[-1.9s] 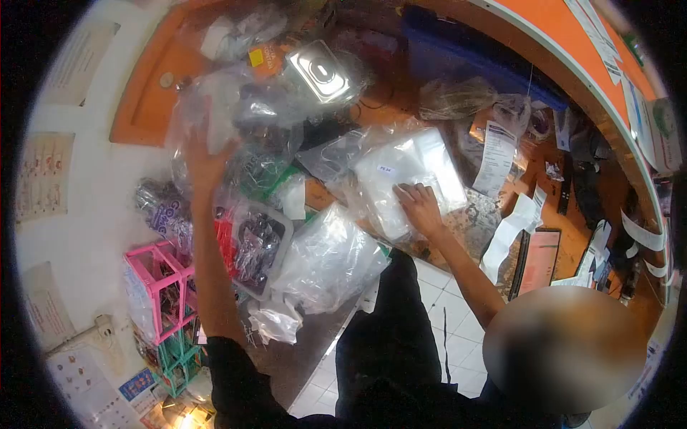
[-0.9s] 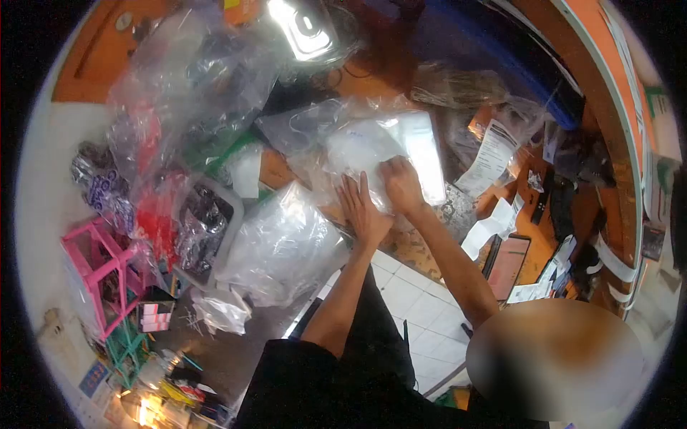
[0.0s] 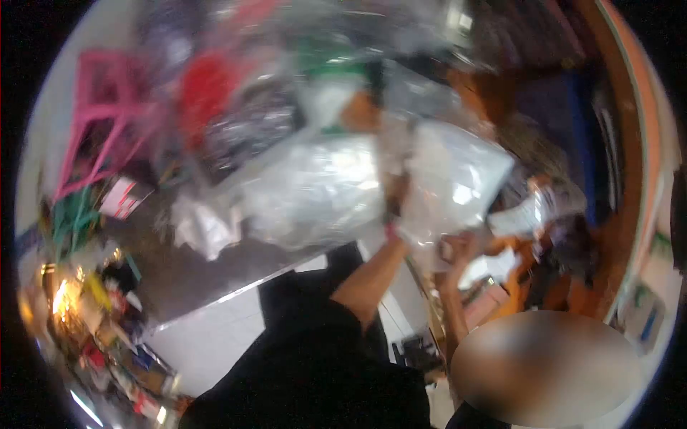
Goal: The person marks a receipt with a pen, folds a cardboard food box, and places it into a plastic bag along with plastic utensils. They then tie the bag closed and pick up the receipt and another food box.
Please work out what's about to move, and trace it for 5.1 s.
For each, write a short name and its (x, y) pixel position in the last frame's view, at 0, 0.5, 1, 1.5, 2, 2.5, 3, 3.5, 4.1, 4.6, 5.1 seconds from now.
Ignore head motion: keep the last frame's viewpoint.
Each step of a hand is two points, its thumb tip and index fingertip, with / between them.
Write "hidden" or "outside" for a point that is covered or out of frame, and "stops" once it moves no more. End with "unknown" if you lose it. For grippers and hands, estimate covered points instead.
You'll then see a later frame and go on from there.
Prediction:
clear plastic takeaway bag: hidden hidden (369, 224) (361, 165) (193, 286) (179, 312) (165, 304) (158, 283) (162, 320) (159, 303) (164, 292)
left hand: (424, 184)/(420, 160) (452, 197)/(431, 159) (342, 223)/(356, 200) (300, 222)/(285, 215) (125, 348)/(113, 344) (138, 347)/(134, 345) (131, 338)/(129, 337) (138, 348)/(133, 339) (135, 350)/(131, 346) (141, 340)/(134, 330) (134, 312)/(131, 299)
right hand: (453, 241)/(459, 233) (464, 260)/(463, 260) (329, 237)/(322, 213) (436, 131)/(459, 102) (151, 350)/(131, 336) (157, 321)/(150, 312) (142, 311)/(133, 293) (121, 262)/(108, 243) (151, 329)/(152, 322) (155, 336)/(145, 318) (139, 341)/(137, 333)

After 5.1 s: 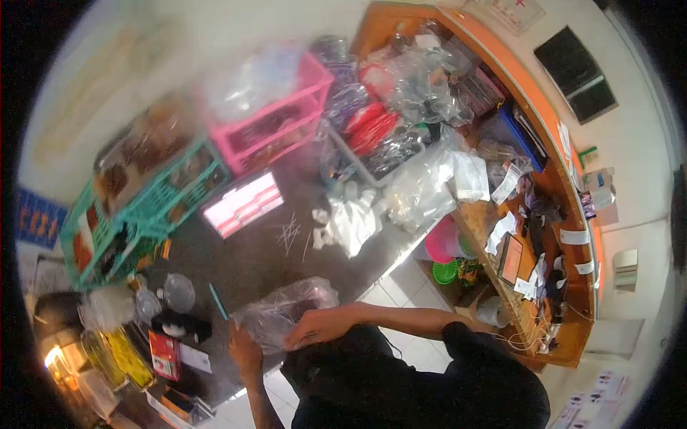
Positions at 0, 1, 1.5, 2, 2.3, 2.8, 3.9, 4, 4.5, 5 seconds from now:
clear plastic takeaway bag: (284, 311) (292, 292) stops
large bundle of wrapped black utensils: (395, 150) (400, 119) (340, 179) (349, 158) (352, 162) (359, 163) (369, 186) (368, 189) (370, 182) (382, 193)
small set of wrapped black utensils: hidden hidden hidden hidden hidden hidden hidden hidden (400, 196) (413, 203)
small clear plastic packet: hidden hidden (356, 174) (378, 137) (407, 136) (416, 132) (411, 136) stops
left hand: (246, 338)/(241, 322) (398, 143)/(376, 123) (342, 174)/(344, 173) (346, 143)/(343, 143) (349, 149)/(348, 150) (354, 151)/(354, 151) (365, 165)/(362, 166) (361, 168)/(359, 169) (362, 169)/(368, 166) (389, 192)/(376, 181)
right hand: (302, 339)/(289, 336) (416, 119)/(417, 114) (378, 165)/(372, 158) (404, 134)/(404, 122) (406, 152)/(401, 138) (404, 135)/(406, 107) (390, 203)/(400, 186) (392, 206)/(402, 191) (398, 203)/(398, 189) (413, 213)/(415, 189)

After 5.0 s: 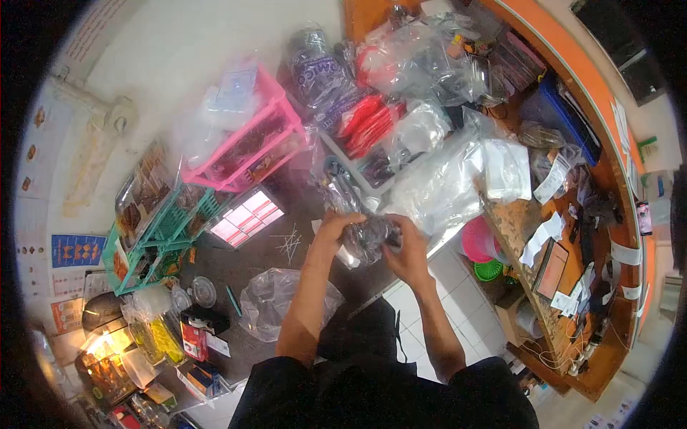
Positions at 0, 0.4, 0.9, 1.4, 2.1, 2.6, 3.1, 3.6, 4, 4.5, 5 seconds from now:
large bundle of wrapped black utensils: (356, 217) (347, 218) (347, 229) (357, 239) (349, 250) (340, 230) (337, 203) (379, 157) stops
small set of wrapped black utensils: (389, 232) (383, 234) (371, 253) (377, 255) (375, 265) (366, 262) (422, 268) (414, 289) (256, 311) (223, 352) hidden
long white receipt: hidden hidden hidden hidden hidden hidden hidden hidden (192, 387) (192, 387) (193, 400)
left hand: (362, 216)/(355, 199) (345, 220)/(350, 203) (357, 238)/(349, 211) (368, 253)/(360, 229) (356, 246)/(356, 227) (343, 216)/(340, 211) (338, 182)/(336, 183) (354, 154)/(337, 140) (240, 356)/(239, 361) (223, 385)/(214, 382) (205, 405)/(201, 407)
right hand: (389, 243)/(391, 214) (388, 234)/(384, 211) (373, 250)/(373, 243) (369, 257)/(373, 252) (377, 282)/(380, 276) (369, 276)/(362, 244) (444, 272)/(435, 268) (421, 302)/(423, 281) (260, 320)/(251, 302) (223, 352)/(213, 343) (204, 392)/(180, 386)

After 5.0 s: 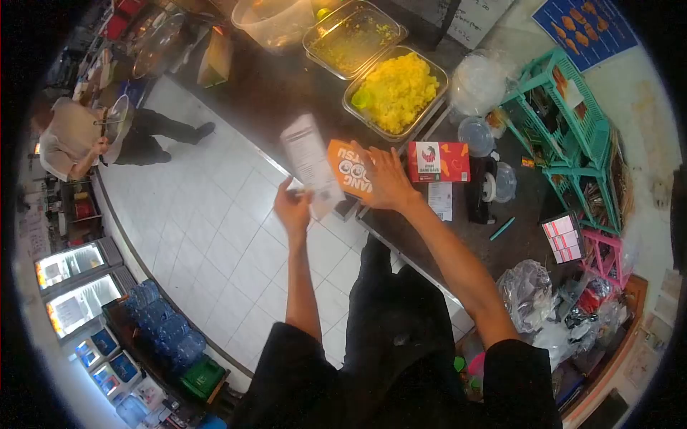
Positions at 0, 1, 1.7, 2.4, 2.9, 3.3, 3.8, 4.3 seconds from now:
clear plastic takeaway bag: (526, 295) (513, 299) (511, 300) (511, 300) (503, 302) (510, 306) (508, 306) (522, 322)
orange and blue food box: (360, 172) (550, 279) (514, 300) (516, 302) (516, 302) hidden hidden hidden
orange and blue food box: hidden (374, 181) (374, 181) (399, 209) (566, 287) (528, 313) (522, 312) (546, 337)
long white receipt: (311, 164) (476, 262) stops
left hand: (311, 191)/(292, 176) (523, 297)/(539, 278) (515, 293)/(518, 279) (473, 296)/(480, 279) (528, 285)/(535, 271) (538, 297)/(546, 279) (529, 312)/(538, 300) (563, 321)/(565, 317)
right hand: (364, 199)/(357, 144) (542, 284)/(573, 285) (517, 311)/(525, 299) (401, 231)/(395, 194) (553, 301)/(583, 297) (521, 330)/(541, 307) (516, 331)/(534, 307) (558, 362)/(559, 358)

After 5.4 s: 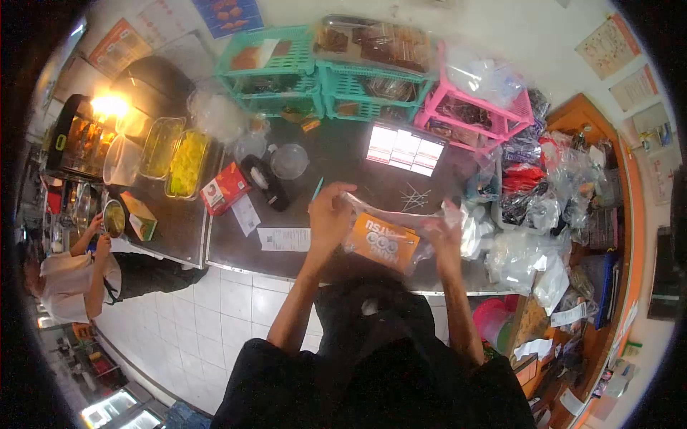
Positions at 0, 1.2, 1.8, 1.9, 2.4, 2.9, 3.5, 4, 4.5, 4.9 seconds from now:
clear plastic takeaway bag: (389, 234) (383, 227) (382, 243) (383, 228) (345, 240) (360, 211) (366, 265) (361, 259) (359, 257) (366, 255)
orange and blue food box: (384, 240) (382, 224) (382, 237) (386, 224) (366, 224) (375, 200) (364, 249) (358, 248) (350, 243) (364, 258)
thin twist tie: (417, 221) (417, 221) (417, 221) (417, 221) (417, 221) (423, 219) (427, 208) (381, 251) hidden hidden
left hand: (345, 203)/(352, 188) (400, 245)/(390, 222) (394, 234)/(382, 223) (399, 213)/(387, 204) (360, 241)/(354, 231) (366, 222)/(365, 219) (379, 267)/(375, 263) (366, 267)/(367, 256) (363, 264)/(368, 253) (363, 250)/(360, 237)
right hand: (425, 226)/(438, 206) (378, 237)/(380, 227) (424, 243)/(419, 229) (419, 236)/(418, 224) (418, 197)/(401, 180) (422, 220)/(426, 222) (428, 207)/(427, 205) (379, 248)/(376, 242) (375, 250)/(372, 239) (383, 268)/(383, 262)

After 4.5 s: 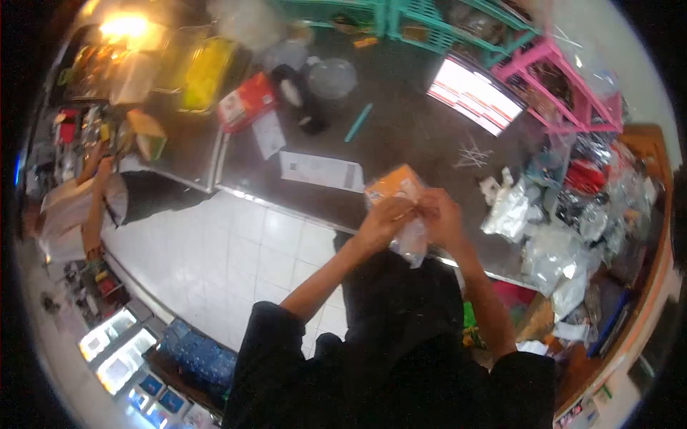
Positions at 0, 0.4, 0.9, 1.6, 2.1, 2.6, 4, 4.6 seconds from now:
clear plastic takeaway bag: (399, 209) (410, 210) (409, 214) (407, 214) (406, 212) (391, 209) (331, 151) (331, 151)
orange and blue food box: (395, 193) (408, 214) (400, 222) (397, 223) (403, 224) (391, 197) (322, 137) (322, 137)
long white receipt: (321, 172) (321, 172) (321, 172) (321, 172) (321, 172) (321, 172) (303, 159) (288, 175)
red food box: (247, 103) (247, 103) (247, 103) (247, 103) (247, 103) (247, 103) (230, 133) (223, 130)
left hand: (407, 224)/(416, 212) (408, 204)/(408, 187) (415, 205)/(417, 193) (416, 205)/(418, 193) (414, 207)/(420, 185) (405, 234)/(405, 222) (230, 156)/(238, 116) (296, 176)/(302, 162)
right hand: (422, 208)/(423, 195) (428, 235)/(430, 228) (419, 227)/(418, 213) (406, 222)/(411, 211) (421, 236)/(426, 228) (422, 201)/(420, 195) (332, 167)/(334, 171) (302, 112)/(315, 107)

